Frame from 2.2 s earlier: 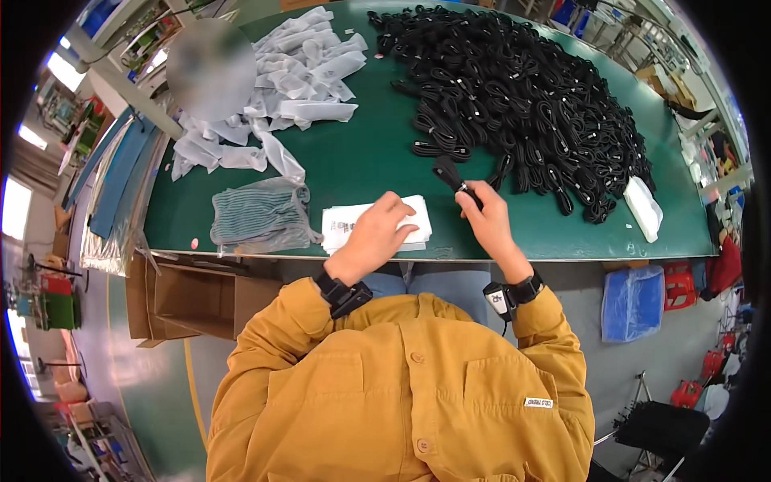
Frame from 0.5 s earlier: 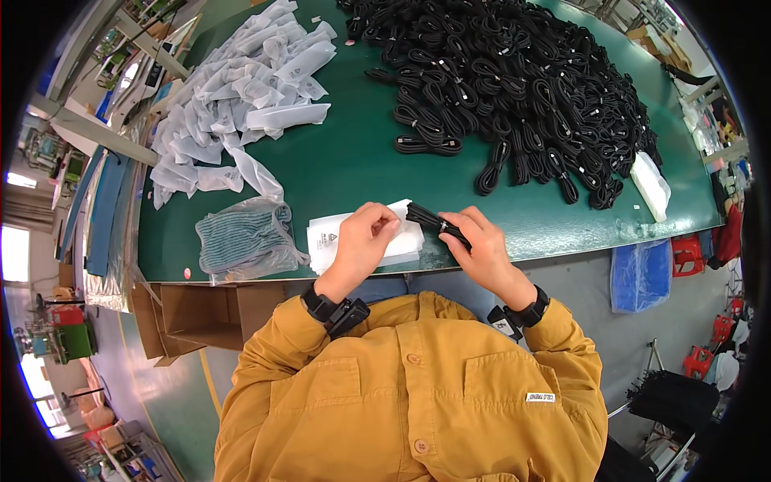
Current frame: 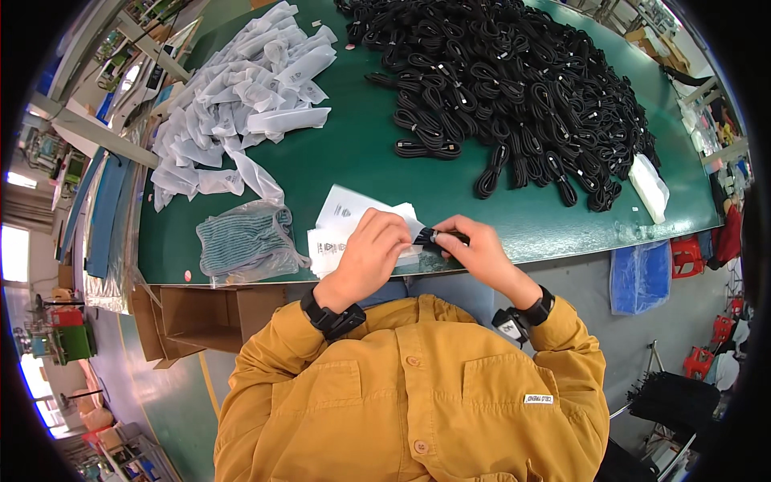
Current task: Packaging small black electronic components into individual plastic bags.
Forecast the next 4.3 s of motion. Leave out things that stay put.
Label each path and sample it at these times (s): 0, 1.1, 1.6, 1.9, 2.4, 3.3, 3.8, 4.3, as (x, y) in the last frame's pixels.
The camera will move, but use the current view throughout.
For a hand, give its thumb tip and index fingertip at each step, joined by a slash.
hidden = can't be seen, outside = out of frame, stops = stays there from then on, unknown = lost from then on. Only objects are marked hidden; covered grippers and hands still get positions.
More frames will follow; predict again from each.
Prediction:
frosted plastic bag: (367, 214) (291, 122) stops
coiled black cable: hidden (431, 146) (452, 216) (447, 227) (431, 233) (390, 197) hidden hidden
frosted plastic bag: hidden (361, 236) (362, 236) (360, 236) (359, 237) (373, 206) (315, 132) (315, 132)
coiled black cable: (426, 149) (426, 149) (426, 149) (426, 149) (426, 149) (426, 149) (438, 176) (445, 208)
left hand: (402, 239)/(403, 238) (406, 237)/(400, 230) (406, 239)/(399, 226) (396, 238)/(392, 228) (388, 231)/(384, 229) (366, 172)/(370, 173) (391, 219)/(386, 205) (403, 238)/(397, 231)
right hand: (440, 246)/(432, 226) (451, 159)/(457, 151) (471, 230)/(478, 223) (463, 232)/(467, 221) (445, 236)/(438, 228) (415, 207)/(410, 187) (444, 187)/(441, 167) (446, 210)/(446, 202)

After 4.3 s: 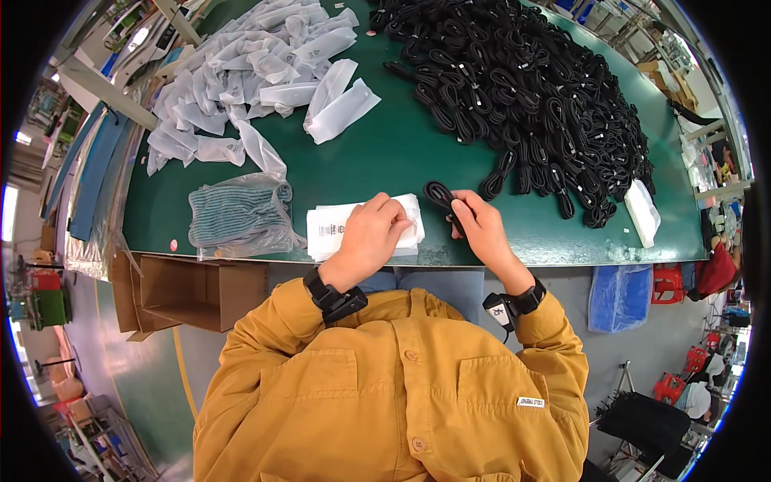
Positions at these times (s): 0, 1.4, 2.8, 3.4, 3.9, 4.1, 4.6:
coiled black cable: (448, 205) (443, 226) hidden hidden hidden hidden hidden
frosted plastic bag: (363, 224) (373, 197) (332, 106) stops
coiled black cable: (498, 175) (498, 175) (453, 214) (447, 237) (442, 209) (407, 202) hidden
frosted plastic bag: hidden (335, 230) (364, 224) (370, 212) (379, 203) (401, 205) (398, 96)
left hand: (402, 230)/(398, 222) (412, 228)/(412, 225) (399, 224)/(395, 219) (410, 232)/(408, 229) (409, 207)/(408, 203) (401, 175)/(400, 173) (405, 223)/(405, 210)
right hand: (449, 208)/(449, 200) (433, 224)/(431, 211) (447, 225)/(446, 205) (440, 237)/(431, 232) (428, 219)/(434, 192) (432, 205)/(445, 182) (508, 193)/(515, 183)

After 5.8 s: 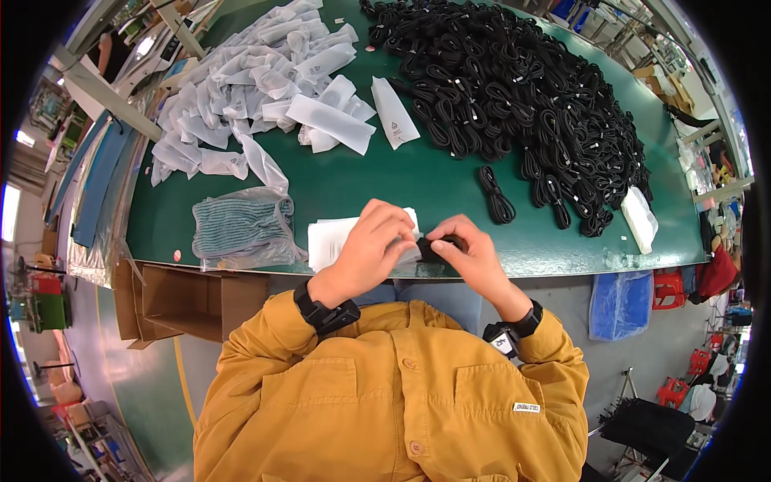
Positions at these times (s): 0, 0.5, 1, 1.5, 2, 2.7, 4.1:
coiled black cable: (436, 247) (420, 199) (407, 194) (412, 205) hidden hidden hidden
frosted plastic bag: (369, 235) (400, 213) (415, 245) (403, 233) (378, 140) (319, 88) (319, 88)
coiled black cable: (495, 195) (495, 195) (495, 195) (495, 195) (474, 206) (452, 217) (426, 243)
frosted plastic bag: hidden (326, 238) (326, 238) (326, 238) (326, 238) (362, 238) (362, 238)
left hand: (405, 244)/(405, 240) (400, 188)/(400, 189) (395, 182)/(409, 187) (408, 196)/(414, 177) (358, 124)/(353, 116) (403, 240)/(401, 233) (394, 232)/(391, 230)
right hand: (436, 246)/(430, 232) (431, 211)/(425, 196) (430, 203)/(432, 203) (432, 196)/(432, 203) (453, 164)/(457, 163) (452, 228)/(452, 210) (435, 251)/(431, 229)

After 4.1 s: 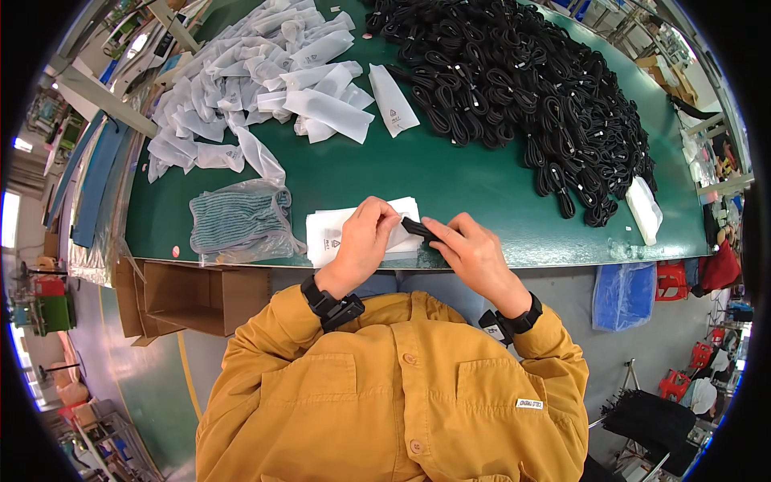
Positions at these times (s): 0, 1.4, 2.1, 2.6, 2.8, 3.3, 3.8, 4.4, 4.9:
frosted plastic bag: (361, 229) (327, 92) stops
coiled black cable: (458, 128) (447, 120) (440, 228) (441, 224) (431, 231) (437, 242) (426, 197) (405, 204) hidden
frosted plastic bag: hidden (365, 229) (361, 230) (359, 230) (359, 230) (360, 222) (396, 207) (404, 208) (307, 79)
left hand: (394, 221)/(392, 219) (401, 207)/(397, 190) (395, 223)/(394, 222) (391, 227)/(391, 226) (390, 225)/(390, 223) (400, 234)/(399, 231) (399, 197)/(397, 194) (399, 154)/(412, 161) (261, 213)/(261, 196)
right hand: (437, 241)/(433, 219) (445, 148)/(443, 129) (448, 236)/(442, 216) (452, 236)/(443, 214) (450, 242)/(433, 225) (441, 247)/(430, 230) (428, 211)/(435, 188) (412, 206)/(410, 193) (493, 184)/(493, 163)

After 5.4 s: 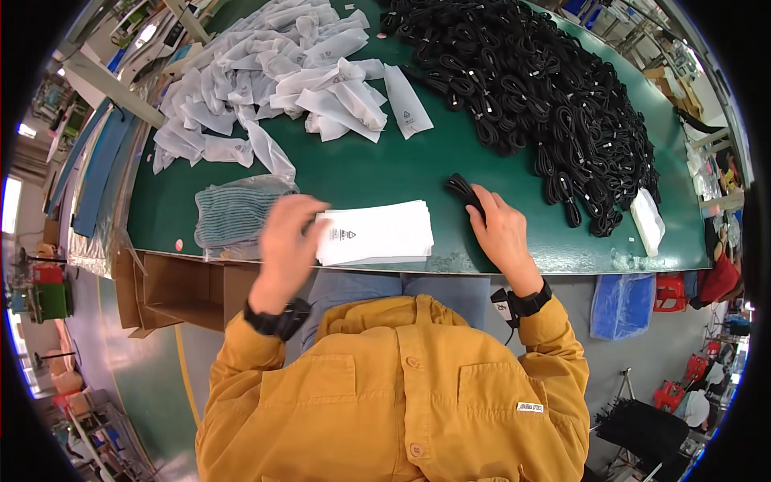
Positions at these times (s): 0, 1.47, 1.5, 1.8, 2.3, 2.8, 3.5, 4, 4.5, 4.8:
coiled black cable: (467, 196) (445, 232) (445, 228) (388, 129) hidden hidden hidden hidden hidden hidden
frosted plastic bag: (375, 231) (395, 222) (403, 218) (390, 152) (342, 94) (342, 94) (342, 94) (342, 94) hidden hidden
coiled black cable: hidden hidden hidden hidden (475, 129) (478, 166) (437, 240) (438, 214) hidden hidden
frosted plastic bag: hidden hidden hidden (376, 229) (376, 229) (369, 230) (366, 217) (400, 217) (341, 111) (347, 106)
coiled black cable: hidden hidden hidden hidden hidden hidden (480, 128) (480, 128) (480, 128) (472, 150)
left hand: (326, 227)/(323, 211) (420, 224)/(415, 223) (418, 220)/(412, 217) (384, 117)/(386, 120) (324, 46)/(323, 46) (411, 232)/(409, 225) (400, 224)/(395, 220) (413, 208)/(408, 202) (358, 145)/(358, 126) (415, 238)/(412, 228)
right hand: (473, 208)/(475, 187) (444, 233)/(438, 217) (442, 230)/(436, 215) (484, 154)/(483, 132) (477, 159)/(487, 145) (481, 181)/(489, 171) (454, 244)/(450, 230) (442, 229)/(438, 205) (475, 152)/(476, 131) (466, 180)/(471, 164)

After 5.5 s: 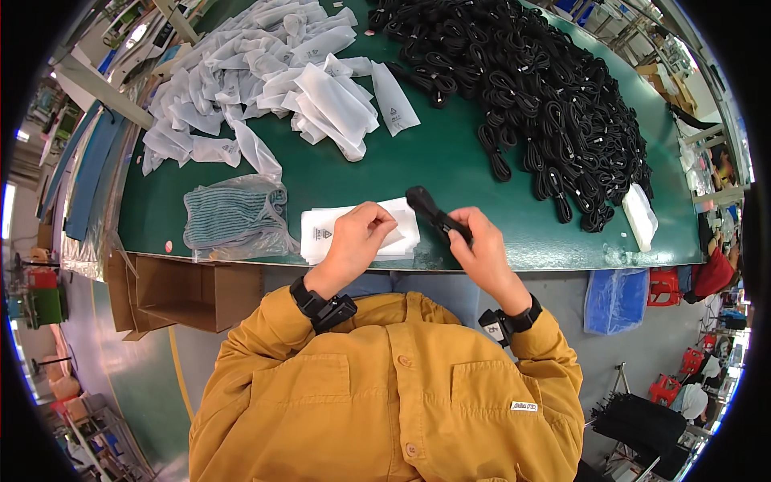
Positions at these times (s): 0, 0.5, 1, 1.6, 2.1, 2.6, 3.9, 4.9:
coiled black cable: (437, 216) (433, 244) (431, 224) hidden hidden hidden hidden hidden
frosted plastic bag: (357, 229) (357, 212) (372, 214) (339, 120) (300, 119) stops
coiled black cable: (494, 153) (494, 153) (494, 153) (486, 167) (481, 175) (430, 235) hidden hidden
frosted plastic bag: hidden hidden hidden (360, 228) (356, 229) (357, 229) (324, 139) (324, 139)
coiled black cable: hidden hidden hidden hidden hidden (506, 131) (507, 135) (435, 247)
frosted plastic bag: hidden hidden hidden hidden hidden hidden (357, 227) (363, 213)
left hand: (391, 226)/(388, 223) (397, 229)/(394, 225) (399, 220)/(395, 216) (300, 81)/(303, 75) (398, 231)/(395, 226) (387, 221)/(385, 217) (399, 230)/(401, 217) (400, 239)/(399, 233)
right hand: (453, 232)/(454, 218) (450, 249)/(443, 234) (434, 232)/(425, 214) (457, 173)/(463, 150) (485, 189)/(486, 178) (438, 239)/(433, 223) (495, 158)/(501, 147) (442, 246)/(432, 231)

